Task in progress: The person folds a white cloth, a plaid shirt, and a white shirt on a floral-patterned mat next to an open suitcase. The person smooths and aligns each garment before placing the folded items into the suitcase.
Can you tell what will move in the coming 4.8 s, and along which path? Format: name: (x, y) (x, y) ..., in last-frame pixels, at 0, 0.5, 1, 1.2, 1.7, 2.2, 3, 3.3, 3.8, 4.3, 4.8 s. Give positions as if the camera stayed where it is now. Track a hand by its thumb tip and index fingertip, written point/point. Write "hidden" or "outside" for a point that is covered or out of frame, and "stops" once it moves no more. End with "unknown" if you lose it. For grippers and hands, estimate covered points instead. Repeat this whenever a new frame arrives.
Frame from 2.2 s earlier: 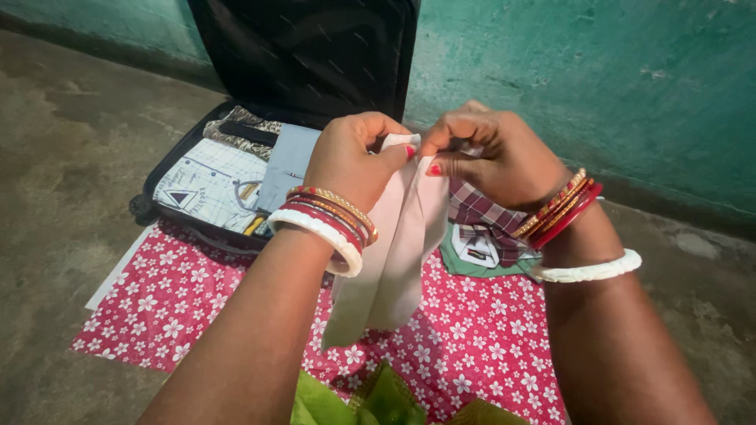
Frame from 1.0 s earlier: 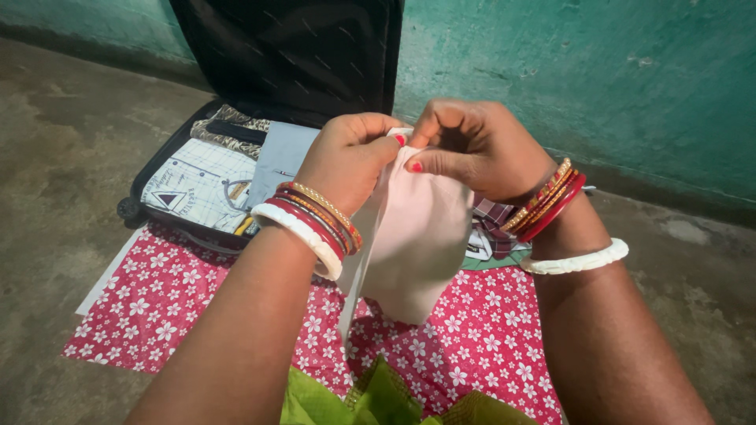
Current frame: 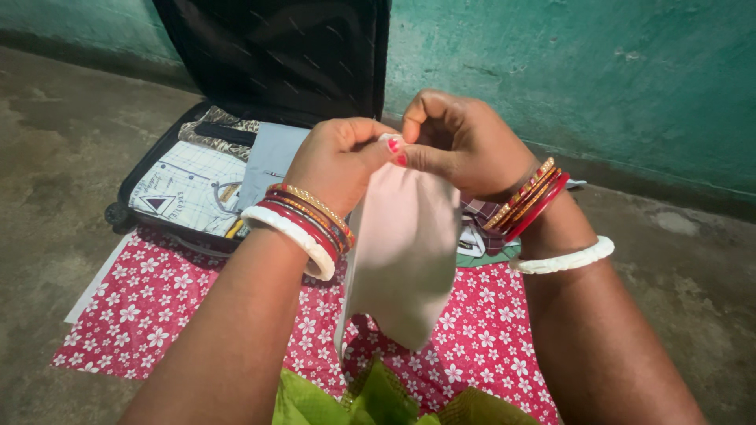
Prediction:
white cloth: (402, 242) (357, 198) (341, 182) (345, 173) (353, 160) (384, 154) (571, 216) (534, 244) (446, 316) (437, 324) (436, 325)
left hand: (401, 147)/(403, 151) (297, 68)/(306, 84) (227, 36)/(237, 53) (221, 35)/(232, 49) (218, 32)/(225, 43) (226, 33)/(230, 47) (431, 235)/(425, 222) (426, 300)/(420, 290) (349, 347)/(340, 339) (338, 353)/(323, 322) (424, 340)/(415, 306)
right hand: (399, 158)/(408, 144) (431, 226)/(428, 213) (458, 204)/(454, 184) (470, 183)/(464, 160) (509, 119)/(526, 102) (554, 75)/(575, 72) (741, 116)/(743, 119) (605, 125)/(615, 119) (439, 303)/(440, 277) (458, 350)/(457, 319) (447, 348)/(455, 317)

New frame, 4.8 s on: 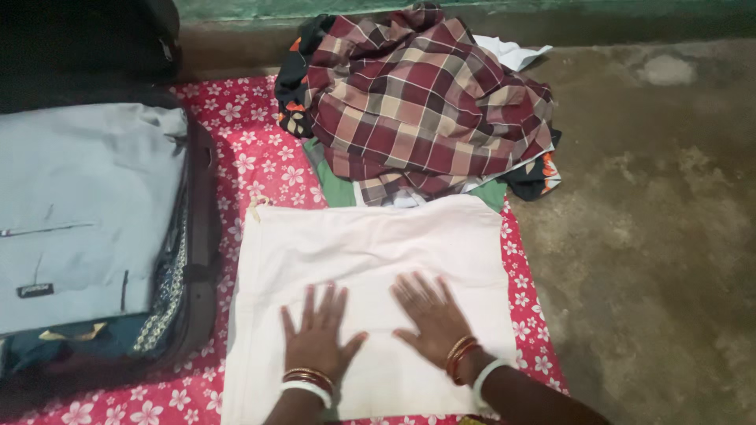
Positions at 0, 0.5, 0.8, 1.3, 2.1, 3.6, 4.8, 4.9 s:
white cloth: (373, 309) (371, 310) (372, 309) (375, 306) (376, 340) (374, 350) (384, 293) (383, 292)
left hand: (361, 337)/(339, 292) (383, 302)/(377, 260) (337, 274)/(317, 230) (318, 212)/(331, 196) (279, 358)/(286, 343) (317, 341)/(292, 301) (351, 327)/(334, 288) (342, 326)/(322, 286)
right hand: (395, 334)/(395, 288) (385, 305)/(386, 262) (435, 258)/(448, 220) (428, 222)/(426, 198) (465, 361)/(442, 331) (448, 321)/(468, 281) (400, 322)/(407, 279) (421, 315)/(430, 274)

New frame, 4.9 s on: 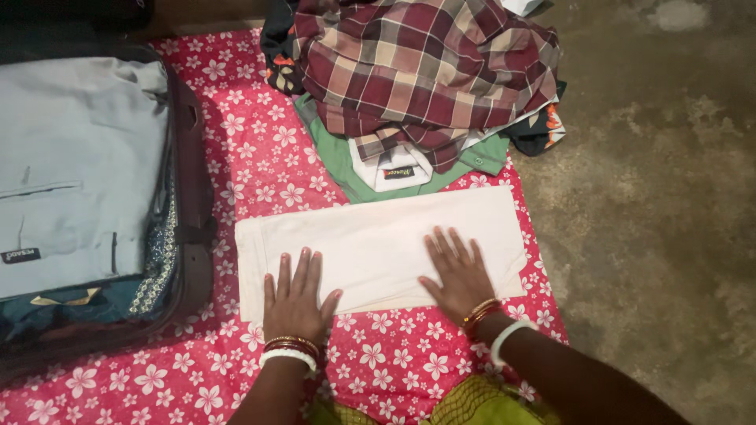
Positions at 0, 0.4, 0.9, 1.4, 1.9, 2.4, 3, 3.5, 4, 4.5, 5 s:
white cloth: (380, 253) (377, 252) (353, 257) (321, 268) (344, 276) (374, 290) (370, 289) (371, 288) (375, 289) (383, 290) (368, 257)
left hand: (339, 287)/(317, 248) (340, 287)/(318, 250) (360, 268)/(364, 257) (287, 271)/(273, 249) (297, 280)/(289, 259) (327, 282)/(324, 272) (343, 286)/(341, 247) (351, 283)/(327, 241) (327, 284)/(292, 255) (337, 269)/(324, 248) (318, 330)/(348, 323)
right hand: (419, 275)/(428, 233) (479, 250)/(511, 215) (438, 237)/(460, 196) (374, 251)/(385, 222) (404, 256)/(405, 261) (428, 233)/(421, 219) (377, 266)/(374, 230) (387, 275)/(395, 231) (417, 250)/(419, 219) (431, 250)/(432, 243) (448, 265)/(431, 260)

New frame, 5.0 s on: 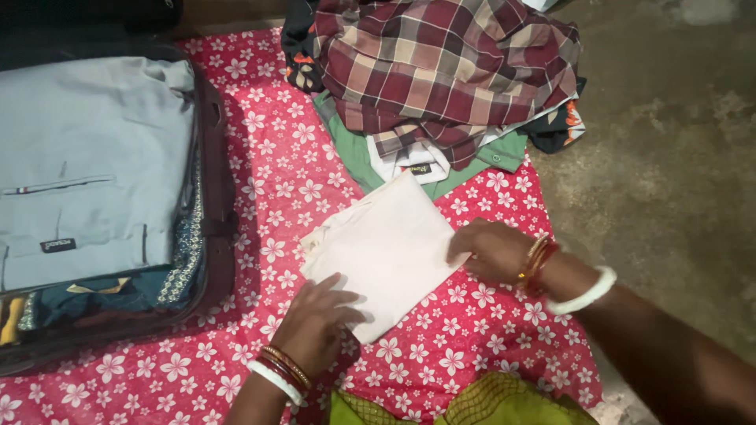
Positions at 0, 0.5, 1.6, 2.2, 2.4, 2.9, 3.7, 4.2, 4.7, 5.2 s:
white cloth: (384, 255) (385, 255) (384, 270) (383, 269) (385, 269) (352, 291) (50, 253) outside outside outside
left hand: (335, 327)/(364, 320) (356, 242)/(334, 200) (346, 279)/(323, 251) (343, 278)/(331, 258) (341, 280)/(327, 260) (301, 335)/(289, 269) (37, 337)/outside outside outside outside
right hand: (464, 263)/(447, 259) (411, 254)/(416, 211) (408, 291)/(410, 284) (408, 290)/(407, 281) (411, 286)/(412, 282) (389, 308)/(398, 244) (83, 269)/(21, 227) outside outside outside

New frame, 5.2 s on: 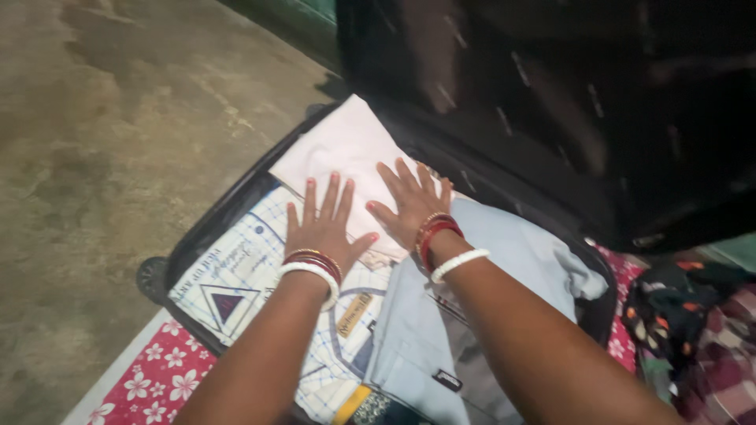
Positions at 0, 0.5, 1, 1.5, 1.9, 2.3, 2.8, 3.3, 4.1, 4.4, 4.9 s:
white cloth: (348, 169) (353, 152) stops
maroon plaid shirt: (718, 360) (718, 360) (718, 360) (718, 360) (684, 349) (719, 397) outside outside outside outside outside
left hand: (376, 237)/(348, 179) (369, 263)/(349, 212) (568, 380)/(567, 307) outside outside outside outside unknown
right hand: (368, 208)/(381, 166) (406, 284)/(421, 232) outside/(615, 386) outside outside outside unknown

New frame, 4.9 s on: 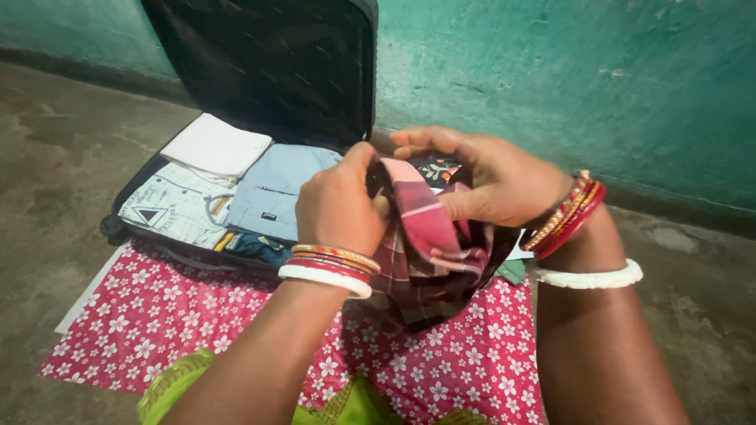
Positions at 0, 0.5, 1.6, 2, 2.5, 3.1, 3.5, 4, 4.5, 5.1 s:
maroon plaid shirt: (425, 248) (431, 250) (451, 197) (425, 221) (412, 268) (405, 263) (404, 262) (399, 249) (394, 253) (406, 215)
left hand: (384, 194)/(372, 165) (394, 183)/(390, 158) (311, 177)/(319, 158) (368, 168)/(350, 146) (438, 259)/(433, 162) (415, 225)/(416, 205) (414, 223)/(414, 198) (404, 199)/(401, 175) (401, 203)/(402, 166) (324, 267)/(291, 166)
right hand: (423, 217)/(392, 139) (419, 217)/(399, 187) (558, 68)/(574, 48) (493, 139)/(482, 117) (404, 209)/(401, 189) (404, 200)/(390, 178) (419, 194)/(404, 179) (432, 168)/(420, 171) (399, 222)/(368, 170) (495, 133)/(494, 114)

